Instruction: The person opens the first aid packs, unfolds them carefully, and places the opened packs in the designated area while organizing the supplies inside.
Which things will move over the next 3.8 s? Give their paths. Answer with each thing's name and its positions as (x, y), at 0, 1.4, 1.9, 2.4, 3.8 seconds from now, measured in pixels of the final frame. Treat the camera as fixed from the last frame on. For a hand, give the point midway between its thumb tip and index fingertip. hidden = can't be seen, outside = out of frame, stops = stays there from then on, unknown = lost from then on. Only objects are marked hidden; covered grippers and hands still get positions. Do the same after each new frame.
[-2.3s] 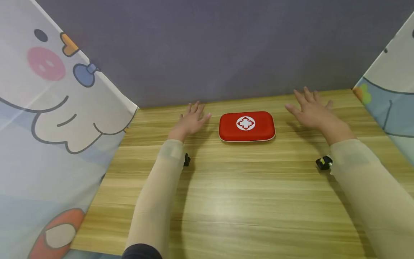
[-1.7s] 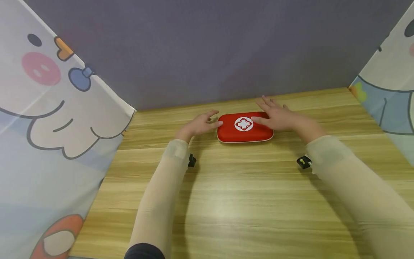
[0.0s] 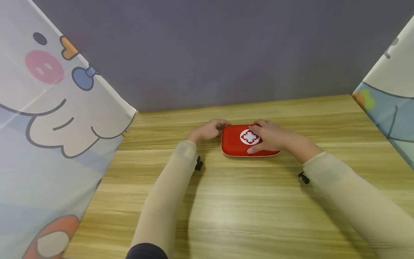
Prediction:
left hand: (227, 129) (213, 141) (213, 155) (213, 156) (215, 160)

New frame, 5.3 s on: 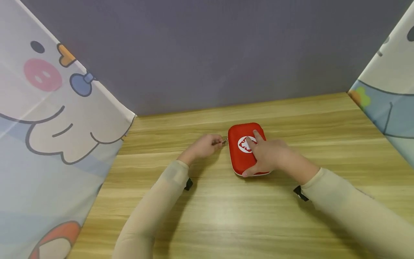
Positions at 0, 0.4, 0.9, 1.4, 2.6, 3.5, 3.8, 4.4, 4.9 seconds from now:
red first aid zip case: (249, 149) (249, 148) (250, 146) (249, 144) (249, 139) stops
left hand: (222, 147) (223, 147) (224, 152) (224, 154) (225, 155) (226, 157) (226, 159) (226, 161) (226, 163)
right hand: (246, 158) (246, 157) (246, 153) (246, 151) (244, 145) stops

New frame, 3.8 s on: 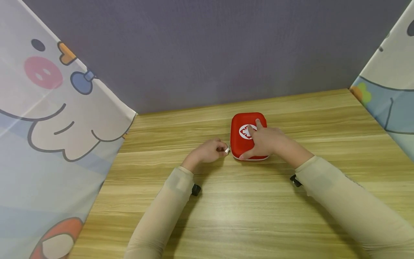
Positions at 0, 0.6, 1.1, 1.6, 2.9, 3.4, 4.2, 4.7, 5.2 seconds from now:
red first aid zip case: (250, 136) (250, 136) (250, 136) (249, 136) (250, 136) (249, 136) (251, 139) (259, 145) (260, 145)
left hand: (227, 156) (227, 159) (227, 160) (226, 162) (228, 168) (227, 169) (227, 168) (227, 161) (226, 161)
right hand: (245, 142) (245, 142) (245, 142) (245, 142) (244, 141) (243, 142) (250, 142) (255, 154) (253, 152)

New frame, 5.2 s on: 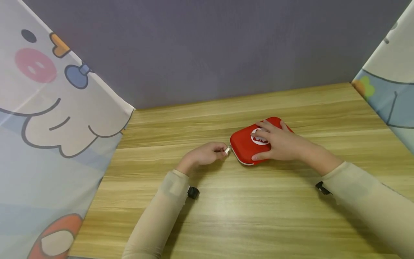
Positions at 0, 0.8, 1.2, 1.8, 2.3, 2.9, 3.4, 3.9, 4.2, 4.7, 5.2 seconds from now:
red first aid zip case: (261, 140) (260, 136) (261, 135) (260, 135) (260, 135) (260, 134) (260, 134) (261, 134) (260, 134) (259, 137) (249, 134)
left hand: (226, 158) (227, 158) (227, 157) (226, 157) (225, 157) (225, 159) (232, 161) (234, 164) (230, 161) (231, 134) (234, 137)
right hand: (254, 148) (250, 142) (250, 139) (248, 138) (247, 138) (246, 136) (246, 136) (245, 136) (244, 137) (246, 142) (257, 142)

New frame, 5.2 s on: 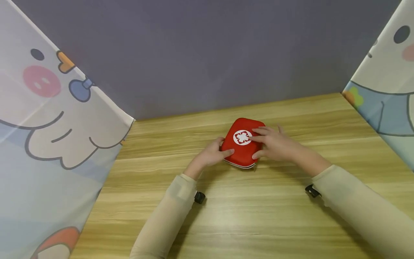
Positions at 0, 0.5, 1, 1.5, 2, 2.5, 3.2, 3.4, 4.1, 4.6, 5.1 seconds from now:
red first aid zip case: (245, 142) (240, 140) (240, 140) (241, 138) (241, 138) (242, 138) (244, 139) (245, 139) (252, 136) (256, 137) (261, 138)
left hand: (231, 146) (230, 149) (229, 148) (230, 139) (231, 136) (230, 132) (225, 150) stops
right hand: (253, 150) (257, 144) (256, 145) (246, 147) (241, 149) (244, 147) (254, 143) (257, 142) (277, 128) (289, 130) (296, 139)

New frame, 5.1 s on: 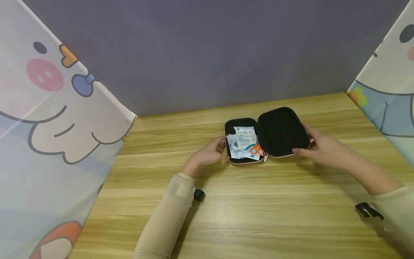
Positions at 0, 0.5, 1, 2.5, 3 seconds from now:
right hand: (300, 138) (300, 144) (299, 147) (286, 138) (257, 126)

